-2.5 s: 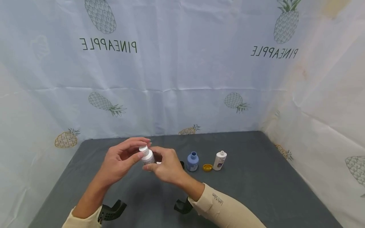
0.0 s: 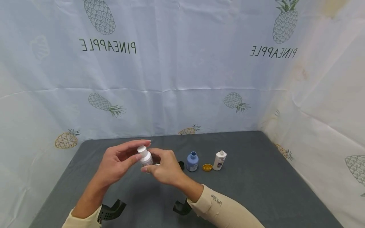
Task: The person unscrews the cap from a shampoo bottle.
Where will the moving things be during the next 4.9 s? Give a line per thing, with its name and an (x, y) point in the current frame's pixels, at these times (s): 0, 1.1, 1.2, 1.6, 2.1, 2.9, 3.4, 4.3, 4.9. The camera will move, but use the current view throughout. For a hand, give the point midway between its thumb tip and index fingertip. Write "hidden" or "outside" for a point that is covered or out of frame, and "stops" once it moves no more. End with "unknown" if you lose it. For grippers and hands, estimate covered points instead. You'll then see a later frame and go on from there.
small white shampoo bottle: (147, 160) (147, 161) (146, 161) (146, 161) (147, 161) (146, 160) (145, 160) (143, 159) (137, 158)
white screw cap: (142, 150) (142, 150) (141, 151) (142, 151) (142, 151) (141, 150) (140, 149) (128, 147) (122, 151)
left hand: (142, 151) (143, 153) (142, 152) (142, 153) (143, 153) (142, 152) (142, 151) (131, 149) (123, 152)
right hand: (140, 163) (139, 163) (139, 163) (139, 163) (139, 163) (138, 163) (138, 163) (135, 163) (131, 162)

